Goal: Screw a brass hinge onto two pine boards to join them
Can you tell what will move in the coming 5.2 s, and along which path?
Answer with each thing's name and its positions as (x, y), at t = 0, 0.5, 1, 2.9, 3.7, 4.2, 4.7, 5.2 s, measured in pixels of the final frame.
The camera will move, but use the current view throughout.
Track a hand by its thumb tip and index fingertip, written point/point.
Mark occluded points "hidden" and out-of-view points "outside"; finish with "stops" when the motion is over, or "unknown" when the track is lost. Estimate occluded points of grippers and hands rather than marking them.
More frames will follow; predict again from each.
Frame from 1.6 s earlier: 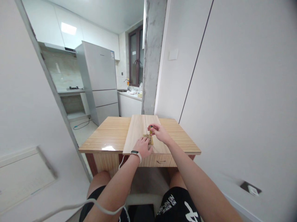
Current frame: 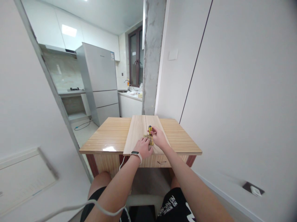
yellow and black screwdriver: (150, 132) (153, 129) (175, 130) hidden hidden hidden hidden (176, 134)
pine boards joined by brass hinge: (146, 132) (146, 132) (146, 132) (147, 129) (147, 117) (146, 104) (148, 96) (150, 93)
right hand: (151, 132)/(148, 129) (153, 129)/(152, 126) (175, 131)/(177, 128) (160, 133)/(162, 136) (162, 128)/(164, 125) (161, 123)/(163, 118) (161, 119)/(167, 114) (156, 120)/(162, 117)

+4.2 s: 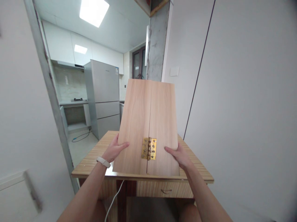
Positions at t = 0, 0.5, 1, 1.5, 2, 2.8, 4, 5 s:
pine boards joined by brass hinge: (149, 125) (151, 117) (153, 113) (152, 117) (153, 113) (153, 110) (155, 102) (153, 103)
left hand: (129, 143)/(126, 135) (133, 138)/(127, 134) (138, 140)/(132, 139) (132, 138)/(128, 131) (133, 137)/(128, 131) (134, 139)/(127, 135) (138, 136)/(130, 136) (132, 136)/(125, 131)
right hand: (166, 147)/(168, 139) (165, 143)/(172, 136) (160, 143)/(167, 139) (170, 143)/(174, 134) unknown

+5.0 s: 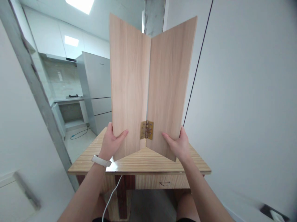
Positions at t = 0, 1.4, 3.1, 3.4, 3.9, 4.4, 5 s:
yellow and black screwdriver: (185, 163) (185, 163) (185, 163) (177, 157) (170, 157) (167, 156) (167, 154)
pine boards joined by brass hinge: (148, 94) (144, 143) (144, 146) stops
left hand: (128, 131)/(120, 126) (128, 152)/(128, 151) (129, 153)/(124, 151) (124, 154)/(122, 149) (122, 154)/(123, 151) stops
right hand: (165, 133)/(172, 126) (160, 152)/(160, 149) (162, 151)/(166, 151) (178, 154)/(183, 154) (170, 153)/(170, 155) (168, 154)/(168, 157) (169, 154)/(169, 157)

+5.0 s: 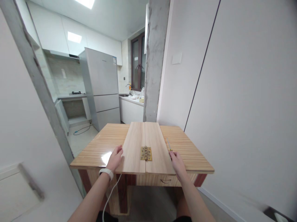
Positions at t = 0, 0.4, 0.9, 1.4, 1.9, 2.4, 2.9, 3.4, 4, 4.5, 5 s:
yellow and black screwdriver: (170, 150) (169, 152) (174, 151) (192, 154) (205, 155) (202, 157) (203, 159) (203, 159) (203, 159) (202, 158) (181, 154)
pine boards joined by brass hinge: (146, 144) (146, 144) (148, 143) (164, 146) (175, 148) (177, 148) (177, 149) (177, 149) (177, 149) (175, 148) (159, 145)
left hand: (122, 150)/(122, 147) (123, 150)/(122, 146) (129, 150)/(127, 146) (147, 154)/(145, 149) (161, 157)/(159, 151) (162, 159)/(161, 153) (165, 162)/(164, 155) (165, 162)/(164, 156) (163, 158)/(162, 154) (160, 157)/(160, 154) (143, 152)/(143, 148)
right hand: (171, 152)/(170, 155) (169, 152)/(169, 155) (173, 151)/(174, 154) (192, 155)/(193, 158) (206, 157)/(207, 161) (203, 158)/(205, 162) (200, 159)/(203, 158) (200, 159)/(202, 160) (200, 159)/(202, 160) (199, 159)/(201, 156) (179, 155)/(182, 153)

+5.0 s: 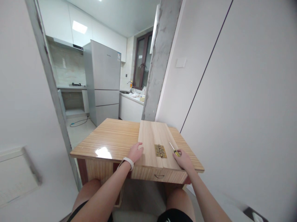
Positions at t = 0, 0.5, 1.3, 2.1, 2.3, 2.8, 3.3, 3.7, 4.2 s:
yellow and black screwdriver: (176, 152) (159, 148) (156, 148) (147, 135) (146, 134) (144, 134) (139, 134) (137, 136) (138, 133)
pine boards joined by brass hinge: (157, 142) (143, 139) stops
left hand: (142, 147)/(142, 144) (126, 144)/(126, 140) (135, 144)/(136, 143) (134, 144)/(135, 143) (134, 144)/(135, 143) (133, 145)/(135, 143) (134, 144)/(135, 143) (134, 144)/(135, 144) (135, 143)/(134, 136)
right hand: (175, 153)/(177, 152) (157, 150)/(159, 149) (157, 150)/(158, 151) (146, 135)/(147, 135) (145, 134)/(146, 134) (144, 133)/(144, 133) (137, 131)/(139, 128) (134, 131)/(134, 128) (135, 130)/(136, 129)

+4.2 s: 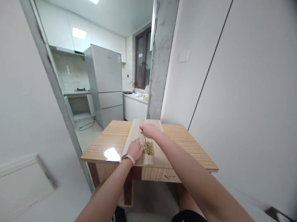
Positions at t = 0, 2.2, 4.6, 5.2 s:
left hand: (142, 145)/(141, 138) (149, 128)/(152, 125) (151, 135)/(159, 127) (150, 136)/(158, 130)
right hand: (142, 132)/(142, 130) (159, 149)/(159, 149) stops

